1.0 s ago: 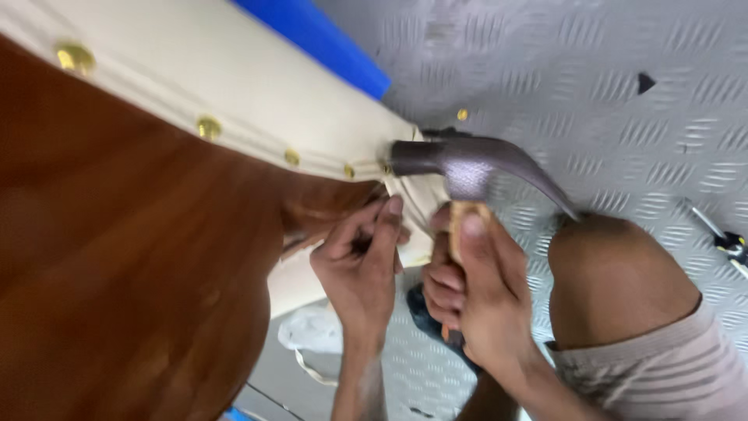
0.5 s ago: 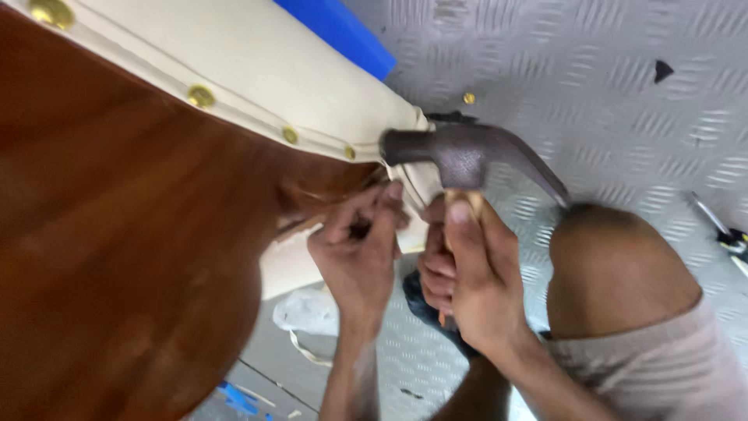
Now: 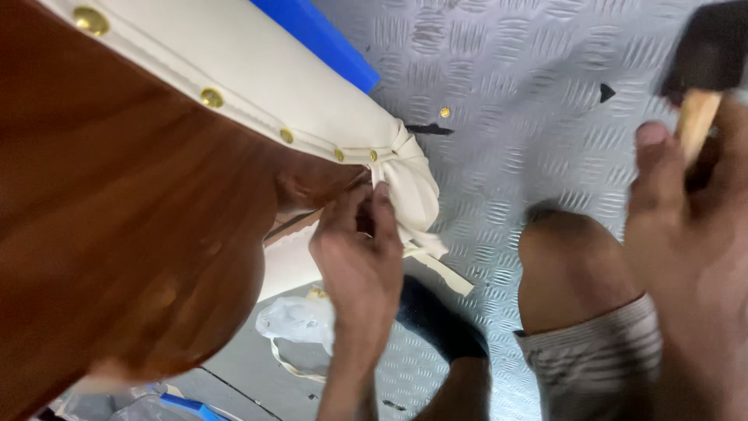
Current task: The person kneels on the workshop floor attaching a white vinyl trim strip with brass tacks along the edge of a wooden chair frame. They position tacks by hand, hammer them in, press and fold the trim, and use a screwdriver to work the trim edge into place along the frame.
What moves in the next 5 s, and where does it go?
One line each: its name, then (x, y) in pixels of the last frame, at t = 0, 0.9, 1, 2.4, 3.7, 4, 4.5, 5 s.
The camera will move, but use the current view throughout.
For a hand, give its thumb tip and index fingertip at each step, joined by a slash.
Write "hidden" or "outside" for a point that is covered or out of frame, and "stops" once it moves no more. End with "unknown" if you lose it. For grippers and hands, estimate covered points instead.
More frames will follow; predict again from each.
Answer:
white vinyl trim strip: (379, 178) (388, 214) (388, 215) (373, 236) (372, 218) (380, 230) (396, 230) (396, 216)
left hand: (385, 187)/(380, 192) (382, 177)/(366, 173) (384, 171)/(370, 169) (373, 272)/(399, 287) (379, 223)/(376, 230) (334, 302)/(332, 314) (319, 305)/(320, 298) (322, 318)/(326, 312)
right hand: (644, 142)/(655, 130) (516, 165)/(527, 148) (442, 187)/(442, 166) (385, 171)/(401, 159) (383, 176)/(406, 130) (386, 176)/(401, 133) (392, 178)/(399, 131) (460, 96)/(462, 88)

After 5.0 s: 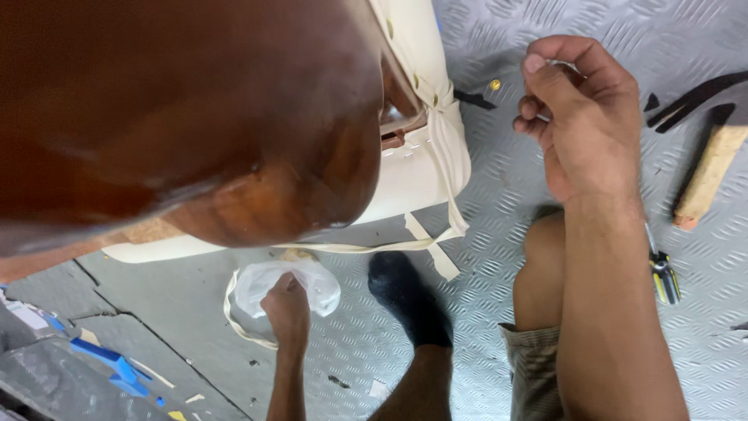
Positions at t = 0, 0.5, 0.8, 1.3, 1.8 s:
white vinyl trim strip: (444, 173) (444, 173) (444, 173) (443, 163) (422, 165)
brass tack: hidden hidden (400, 272) (443, 208) (492, 133)
left hand: (291, 281)/(295, 276) (277, 304)/(271, 307) (366, 286)/(378, 275) (456, 191)/(445, 186) (416, 147)/(426, 160)
right hand: (527, 65)/(532, 59) (553, 59)/(559, 43) (481, 243)/(455, 210) (513, 197)/(504, 183) (505, 128)/(493, 117)

